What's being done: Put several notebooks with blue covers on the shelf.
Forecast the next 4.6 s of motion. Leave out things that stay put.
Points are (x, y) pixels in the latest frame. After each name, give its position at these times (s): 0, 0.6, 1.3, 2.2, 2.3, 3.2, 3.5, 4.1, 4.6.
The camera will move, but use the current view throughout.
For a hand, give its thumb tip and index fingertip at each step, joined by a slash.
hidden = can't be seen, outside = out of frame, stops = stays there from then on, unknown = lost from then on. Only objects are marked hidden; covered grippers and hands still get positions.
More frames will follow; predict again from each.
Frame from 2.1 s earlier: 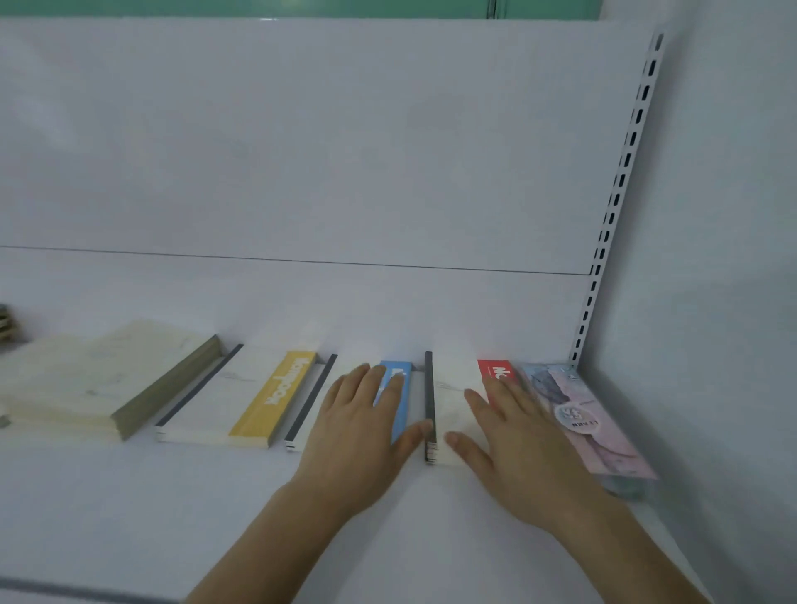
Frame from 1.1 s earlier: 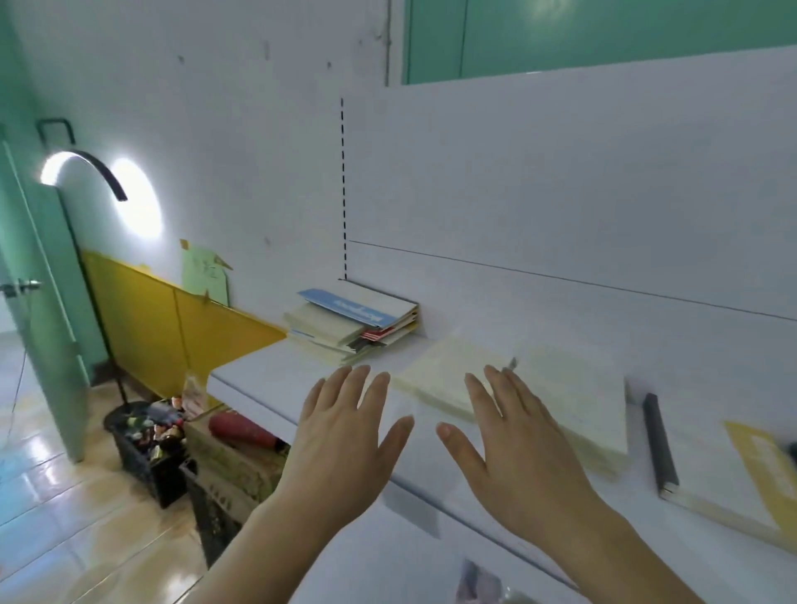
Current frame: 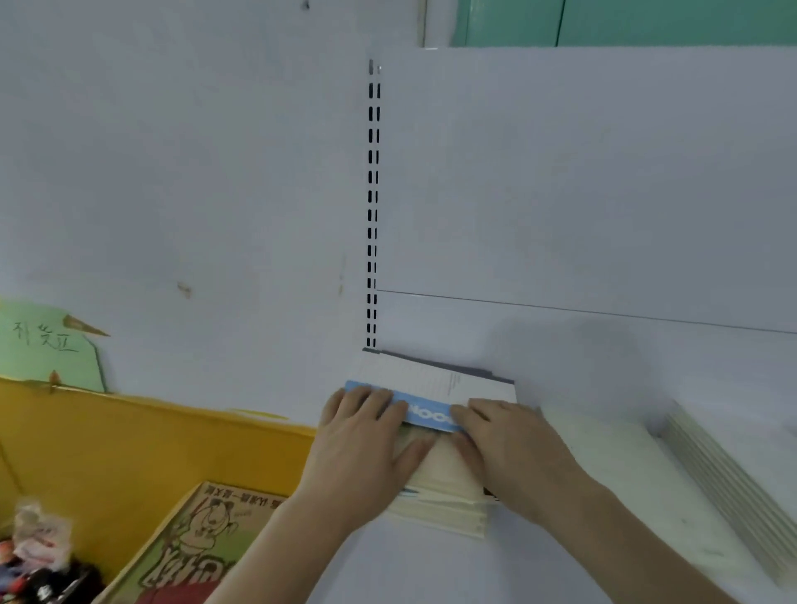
white notebook with blue stripe: (430, 391) (458, 416) (383, 356) (394, 379) (394, 382) (394, 351) (316, 353) (281, 343) (337, 337)
white notebook with blue stripe: hidden (399, 360) (465, 398) (556, 429) (562, 432) (458, 417) (389, 397) (347, 397) (384, 400)
white notebook with blue stripe: hidden hidden hidden (468, 398) (468, 398) (471, 400) (472, 400) (468, 433) (517, 431)
left hand: (431, 435)/(403, 418) (436, 389)/(428, 369) (349, 338)/(352, 330) (361, 357)/(371, 342) (364, 358)/(375, 344) (412, 404)/(424, 391) (337, 395)/(351, 383) (305, 390)/(318, 378) (352, 391)/(362, 381)
right hand: (460, 435)/(464, 429) (533, 416)/(505, 396) (467, 425)/(475, 386) (625, 388)/(605, 375) (624, 389)/(612, 371) (500, 376)/(498, 385) (462, 412)/(469, 378) (551, 451)/(520, 421) (558, 400)/(553, 372)

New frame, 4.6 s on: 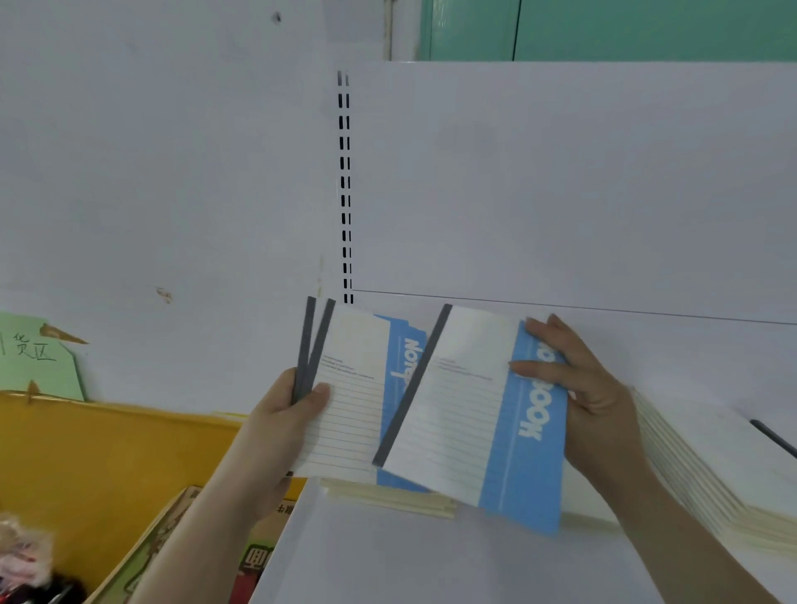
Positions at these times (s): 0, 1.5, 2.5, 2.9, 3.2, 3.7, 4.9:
white notebook with blue stripe: (479, 415) (520, 475) outside outside outside outside outside
left hand: (327, 385)/(337, 376) (462, 484)/(466, 503) outside outside outside outside outside
right hand: (517, 385)/(511, 359) (577, 532)/(563, 489) outside outside outside outside outside

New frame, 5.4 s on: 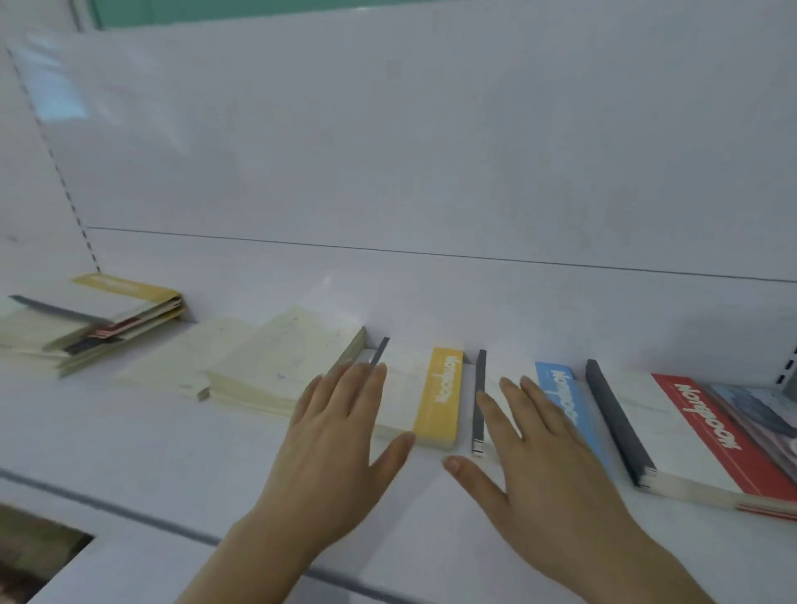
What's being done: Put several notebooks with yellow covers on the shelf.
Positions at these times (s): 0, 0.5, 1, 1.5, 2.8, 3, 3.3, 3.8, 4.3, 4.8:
white notebook with yellow stripe: (100, 298) (100, 298) (100, 298) (103, 298) (42, 284) (39, 279) (48, 281) (23, 250) (43, 293) hidden
white notebook with yellow stripe: hidden hidden hidden hidden (89, 293) (74, 262) (5, 241) (1, 267) (14, 317) (16, 342)
left hand: (409, 432)/(379, 372) outside/(3, 400) outside (4, 314)/(27, 305) outside outside outside outside outside/(5, 316) outside
right hand: (455, 451)/(490, 416) outside/(143, 405) outside/(44, 323) (57, 313)/(94, 306) (84, 311)/(88, 321) (77, 269)/(106, 292) outside/(19, 286) outside/(37, 258) (10, 333)/(24, 330) (37, 387)/(20, 400)

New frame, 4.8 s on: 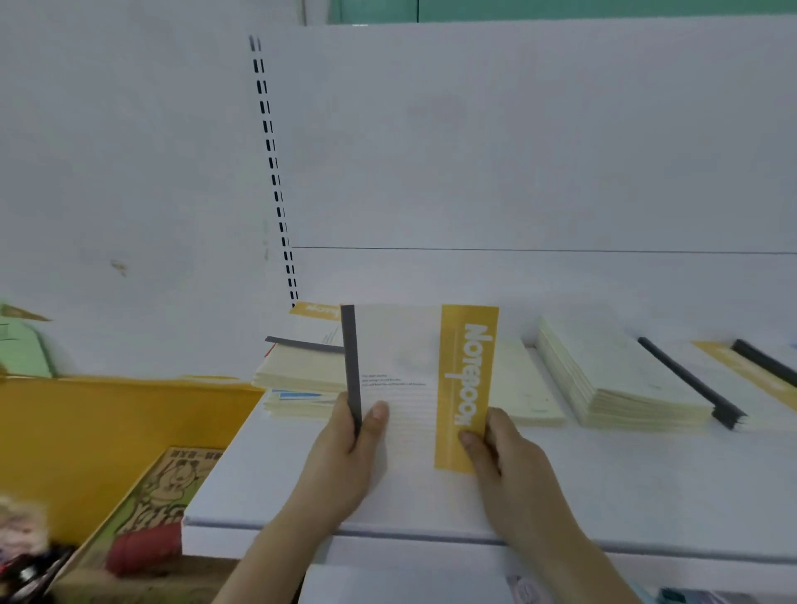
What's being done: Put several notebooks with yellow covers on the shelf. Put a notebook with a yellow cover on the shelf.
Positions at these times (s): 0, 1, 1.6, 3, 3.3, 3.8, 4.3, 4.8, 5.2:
white notebook with yellow stripe: (418, 386) outside (753, 380) (727, 384) (727, 378) stops
white notebook with yellow stripe: (311, 328) (311, 328) (311, 328) (311, 328) (311, 328) (311, 328) (311, 328) (340, 318) (346, 313)
left hand: (379, 401)/(383, 397) outside (794, 418)/(724, 397) (784, 417)/(718, 375) (769, 392)/(699, 378) (573, 437)/(499, 405) (361, 393)/(340, 373) (340, 345)/(333, 360) (313, 319)/(321, 314)
right hand: (462, 434)/(483, 451) outside outside outside/(782, 374) outside/(756, 364) (640, 428)/(581, 371) (397, 363)/(392, 336) (386, 326)/(380, 322) (324, 370)/(339, 343)

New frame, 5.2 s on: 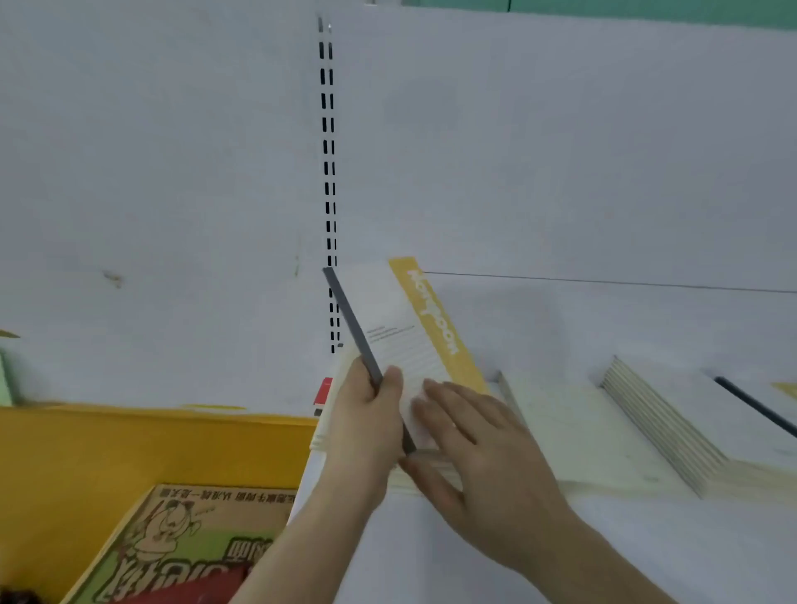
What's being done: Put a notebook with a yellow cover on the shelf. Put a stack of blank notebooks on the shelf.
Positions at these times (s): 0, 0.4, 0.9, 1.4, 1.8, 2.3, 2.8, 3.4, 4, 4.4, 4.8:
white notebook with yellow stripe: (405, 349) (510, 361) outside outside outside outside stops
blank cream notebook: (395, 409) (395, 409) (395, 409) (395, 409) (395, 409) (395, 409) (395, 409) (395, 409) (413, 395) (417, 401) (487, 405)
left hand: (391, 366)/(400, 360) (467, 372)/(475, 353) outside/(771, 364) outside outside outside outside (612, 495)/(582, 479) (430, 403)/(359, 387) (377, 405)/(366, 395) (363, 397)/(325, 401)
right hand: (418, 440)/(425, 399) (557, 426)/(565, 370) outside outside outside outside outside (765, 530)/(671, 455) (461, 404)/(487, 430) (456, 398)/(464, 403) (536, 406)/(534, 400)

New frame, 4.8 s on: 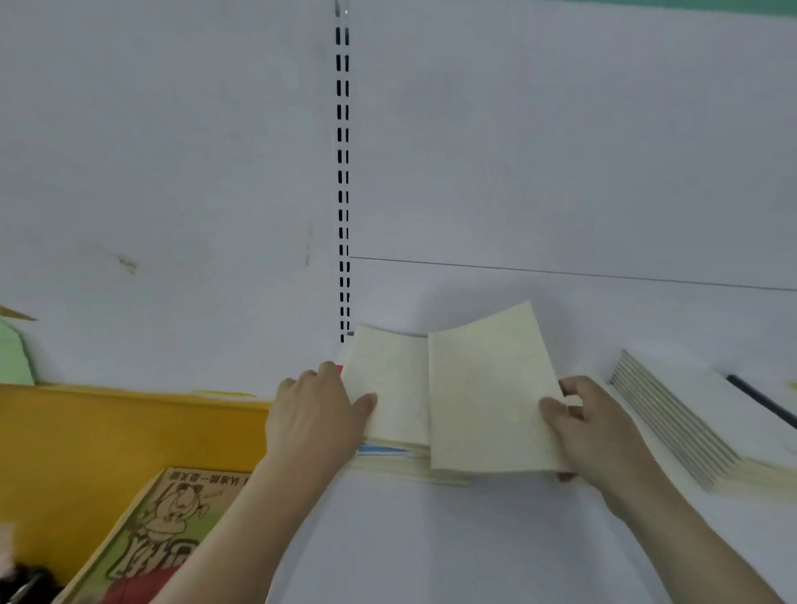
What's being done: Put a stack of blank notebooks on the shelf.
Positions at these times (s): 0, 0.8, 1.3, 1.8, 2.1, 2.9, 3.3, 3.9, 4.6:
blank cream notebook: (494, 396) (492, 376) (512, 382) (495, 388) (516, 372) (594, 408) (561, 416) stops
blank cream notebook: (391, 386) (430, 340) (449, 351) (435, 371) (464, 352) hidden hidden hidden hidden
blank cream notebook: hidden (393, 382) (393, 382) (410, 363) (456, 338) hidden hidden hidden hidden
left hand: (371, 385)/(333, 388) (445, 380)/(444, 363) (450, 385)/(455, 398) (373, 358)/(365, 357) (442, 385)/(445, 351) (584, 415)/(561, 414) (579, 411)/(535, 416) (601, 482)/(557, 403) (600, 487)/(560, 409)
right hand: (544, 398)/(543, 392) (560, 394)/(553, 398) (562, 381)/(561, 369) (544, 386)/(541, 376) (559, 384)/(554, 370) (668, 413)/(668, 398) (623, 406)/(627, 400) (653, 490)/(645, 434) (662, 494)/(625, 423)

